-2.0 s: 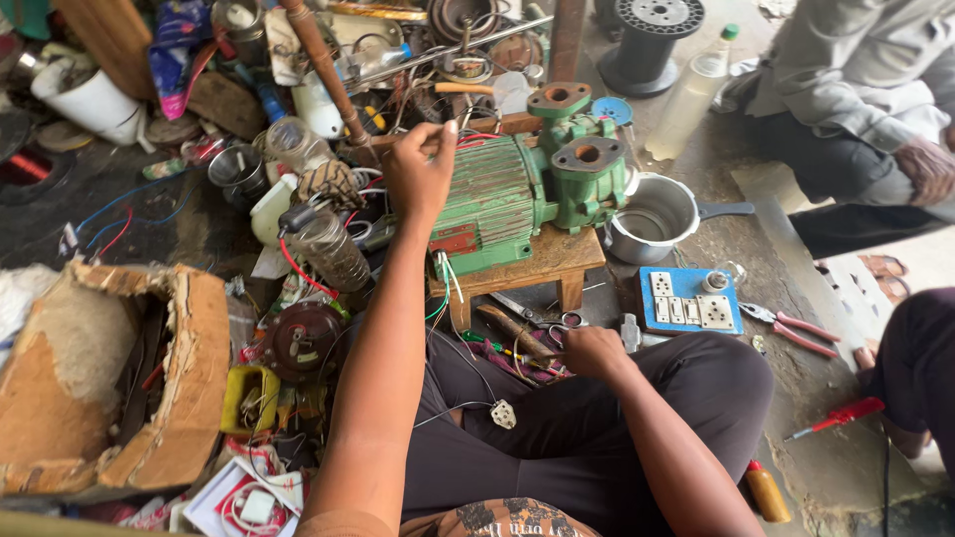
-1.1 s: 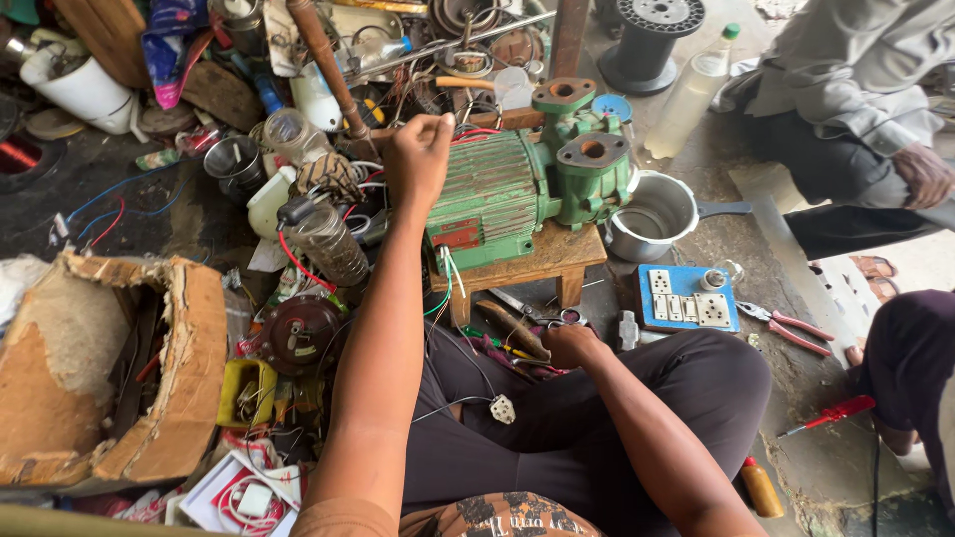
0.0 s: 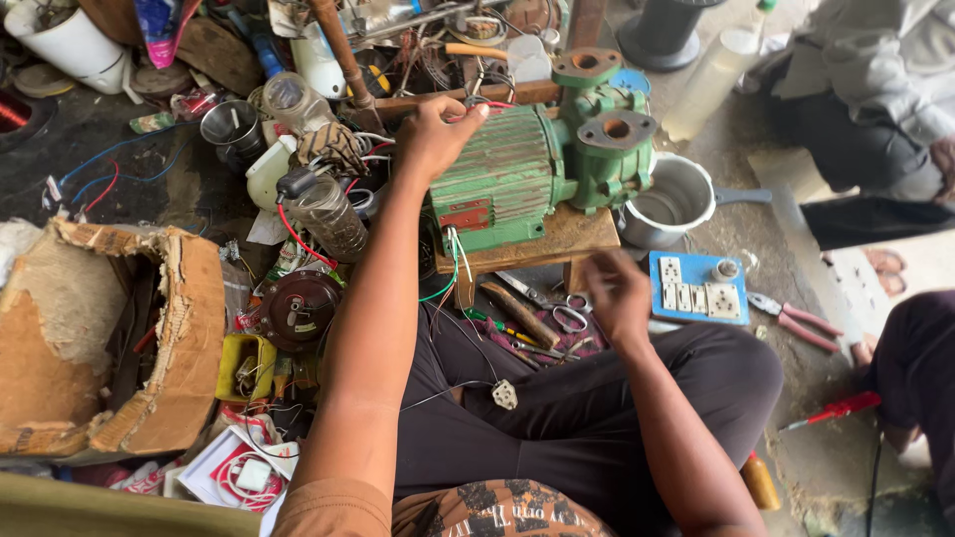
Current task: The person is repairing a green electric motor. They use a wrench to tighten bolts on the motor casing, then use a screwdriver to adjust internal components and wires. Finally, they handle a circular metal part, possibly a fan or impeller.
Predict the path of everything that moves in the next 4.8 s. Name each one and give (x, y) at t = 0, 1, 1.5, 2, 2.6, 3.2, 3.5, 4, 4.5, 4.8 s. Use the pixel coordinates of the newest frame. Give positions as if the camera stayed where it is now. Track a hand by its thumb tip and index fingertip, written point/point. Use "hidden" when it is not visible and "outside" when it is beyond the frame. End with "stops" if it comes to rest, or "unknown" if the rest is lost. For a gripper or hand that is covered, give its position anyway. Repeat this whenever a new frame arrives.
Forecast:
green electric pump motor: (522, 161) (534, 132) (531, 129) (528, 137) (523, 134) (507, 125) stops
left hand: (487, 113)/(468, 120) (507, 196)/(476, 158) (463, 186)/(458, 156) (520, 89)/(499, 61) (488, 103)/(469, 79) (460, 90)/(433, 61) stops
right hand: (589, 263)/(594, 247) (593, 58)/(603, 42) (575, 263)/(586, 223) (547, 257)/(573, 218) (573, 233)/(591, 197) (565, 241)/(586, 202) (560, 245)/(586, 208) (566, 238)/(580, 213) (560, 243)/(582, 208) (557, 248)/(586, 203)

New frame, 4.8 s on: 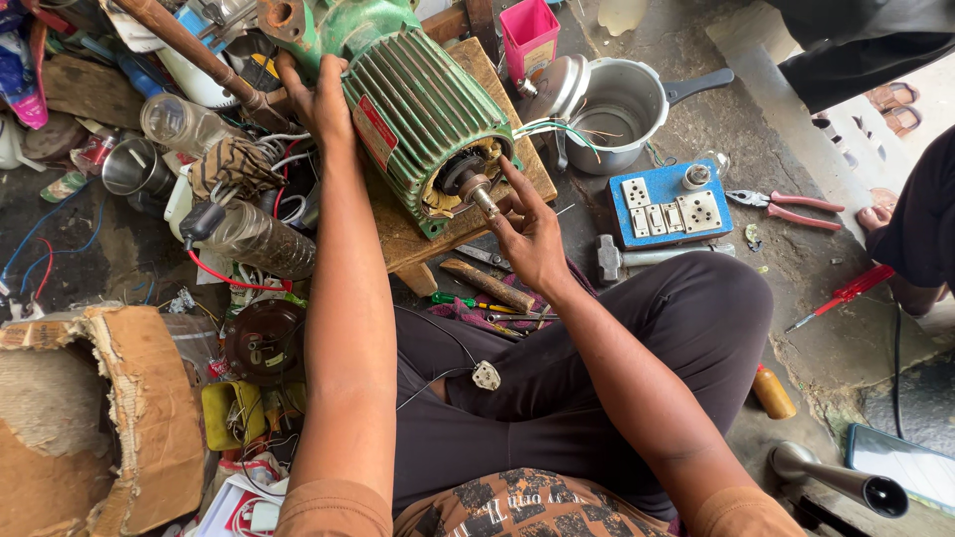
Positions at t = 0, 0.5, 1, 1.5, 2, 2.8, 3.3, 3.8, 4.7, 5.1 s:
left hand: (333, 64)/(293, 38) (328, 62)/(283, 38) (327, 63)/(285, 38) (331, 62)/(291, 37) (329, 60)/(288, 34) (332, 60)/(297, 39) (330, 61)/(292, 36) (326, 61)/(288, 41) (500, 172)/(382, 198) (505, 154)/(385, 182)
right hand: (492, 217)/(506, 156) (494, 219)/(502, 152) (493, 212)/(500, 153) (493, 213)/(503, 146) (497, 215)/(502, 147) (529, 162)/(528, 127) (515, 132)/(510, 113) (521, 123)/(514, 117) (521, 139)/(513, 129) (521, 142)/(514, 126)

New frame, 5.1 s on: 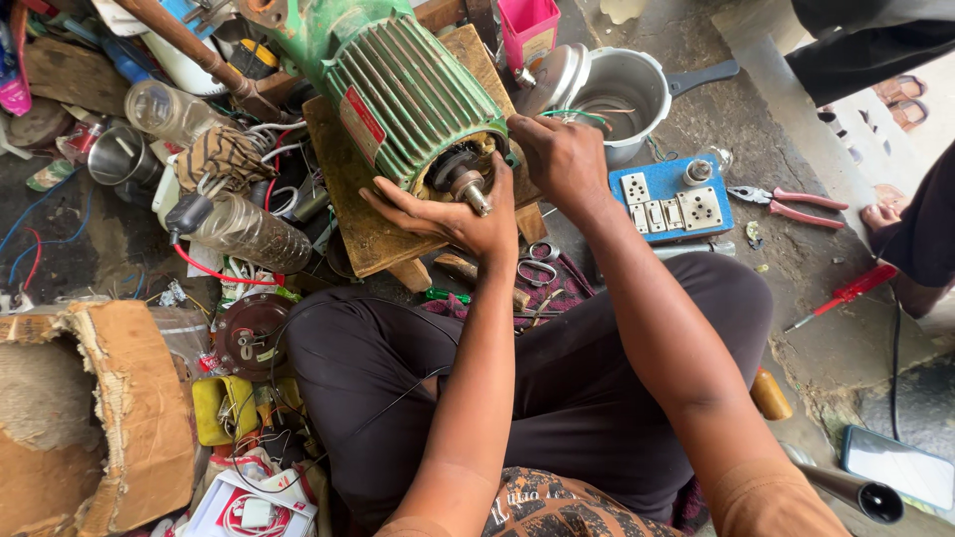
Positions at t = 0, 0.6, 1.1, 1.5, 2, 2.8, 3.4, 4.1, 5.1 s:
green-handled screwdriver with yellow shaft: (463, 298) (463, 298) (463, 298) (490, 311) (543, 277) (531, 240) (538, 230) (506, 230) (530, 223)
left hand: (499, 150)/(373, 180) (496, 166)/(377, 180) (520, 186)/(437, 155) (479, 179)/(426, 137) stops
right hand: (517, 137)/(510, 120) (548, 249)/(548, 245) (450, 288)/(444, 267) (506, 329)/(495, 305) (566, 331)/(565, 274) (550, 256)/(545, 221) (559, 233)/(549, 219) (522, 234)/(518, 217) (544, 232)/(538, 214)

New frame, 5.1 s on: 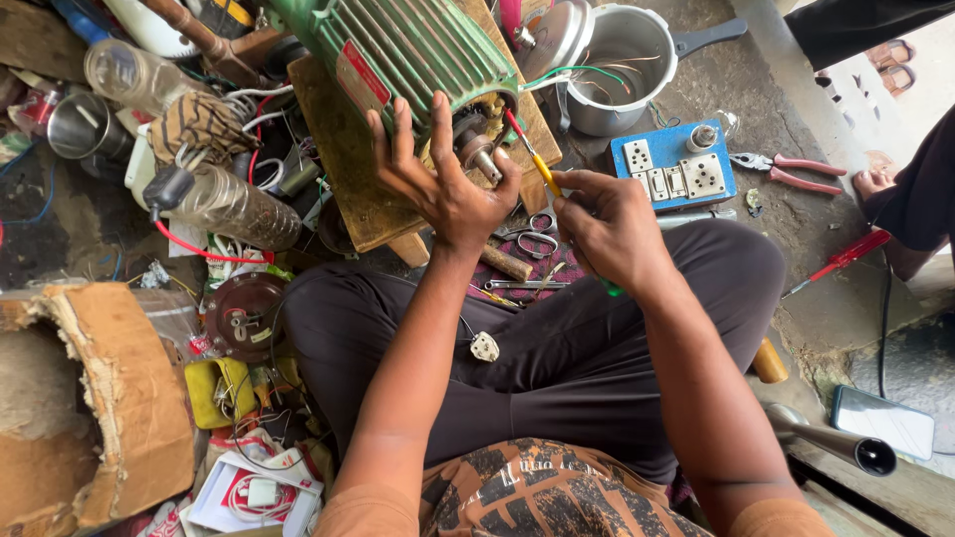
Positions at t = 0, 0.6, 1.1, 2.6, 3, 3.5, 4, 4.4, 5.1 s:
green-handled screwdriver with yellow shaft: (560, 198) (559, 207) (565, 202) (531, 210) (519, 199) (527, 209) (512, 199) (550, 217) (546, 219)
right hand: (557, 207)/(549, 188) (558, 217)/(554, 186) (564, 211)/(560, 176) (525, 213)/(534, 172) (513, 207)/(519, 167) (522, 200)/(517, 166) (510, 180)/(513, 155) (546, 213)/(536, 178) (541, 209)/(532, 173)

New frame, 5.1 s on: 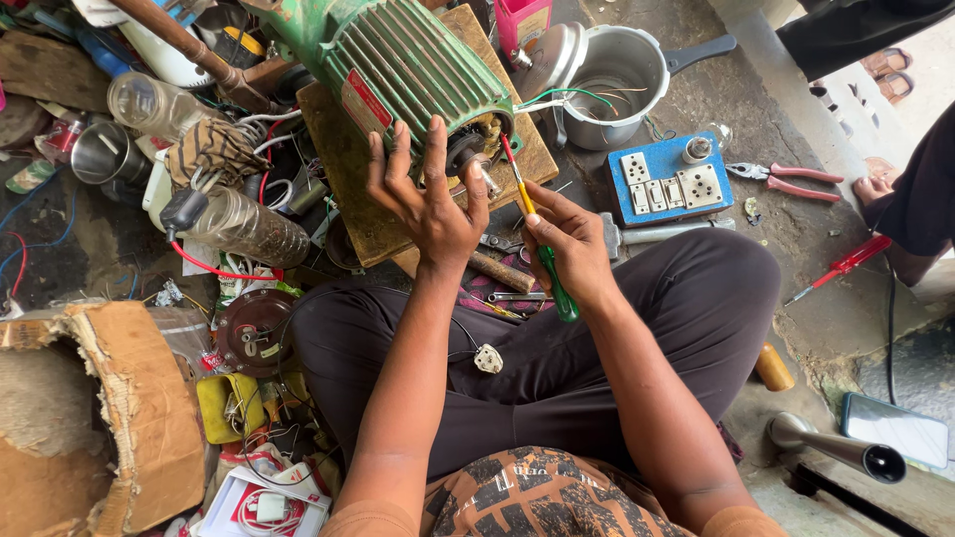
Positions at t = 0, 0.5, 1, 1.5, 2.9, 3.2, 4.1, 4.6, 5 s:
green-handled screwdriver with yellow shaft: (536, 227) (540, 218) (577, 202) (580, 196) (531, 221) (524, 220) (503, 218) (532, 209) (544, 223)
left hand: (472, 161)/(434, 123) (466, 164)/(426, 126) (469, 165)/(439, 126) (469, 165)/(436, 124) (458, 164)/(426, 125) (458, 164)/(425, 126) (465, 166)/(437, 124) (467, 171)/(438, 130) (455, 176)/(397, 144)
right hand: (530, 217)/(522, 183) (537, 208)/(520, 178) (573, 194)/(543, 172) (570, 185)/(537, 164) (526, 210)/(512, 179) (516, 212)/(509, 179) (501, 203)/(505, 169) (526, 219)/(524, 174) (536, 236)/(535, 191)

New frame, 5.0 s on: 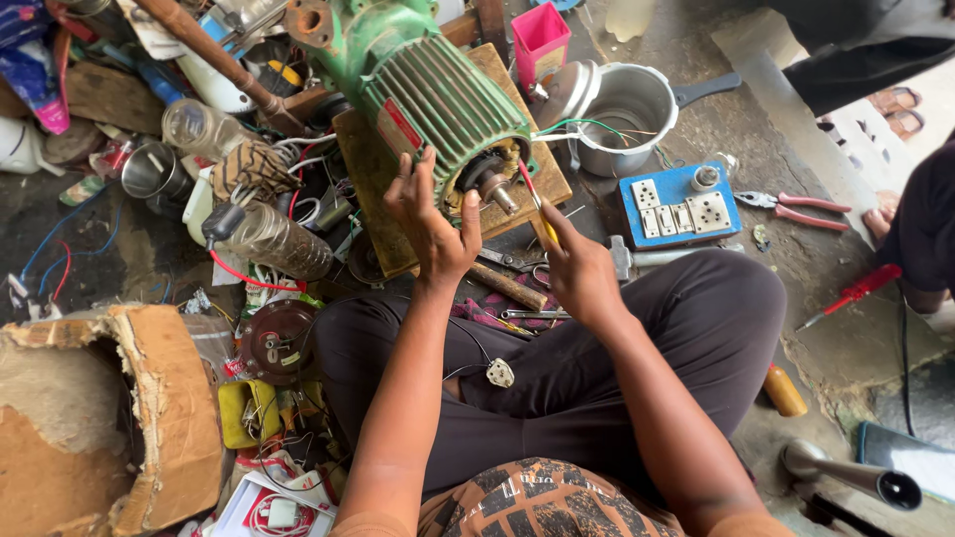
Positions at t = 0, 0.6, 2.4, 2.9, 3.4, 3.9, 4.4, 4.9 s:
green electric pump motor: (425, 92) (410, 99) (458, 125) (456, 105) (447, 88) (440, 78) (431, 76) (431, 80)
green-handled screwdriver with yellow shaft: (554, 240) (504, 294) stops
left hand: (474, 190)/(423, 159) (461, 183)/(398, 146) (472, 185)/(405, 151) (477, 186)/(406, 149) (486, 197)/(412, 141) (474, 201)/(408, 139) stops
right hand: (546, 250)/(546, 209) (497, 173)/(502, 90) (496, 178)/(508, 122) (500, 174)/(510, 105) (506, 179)/(514, 90) (503, 181)/(511, 83) stops

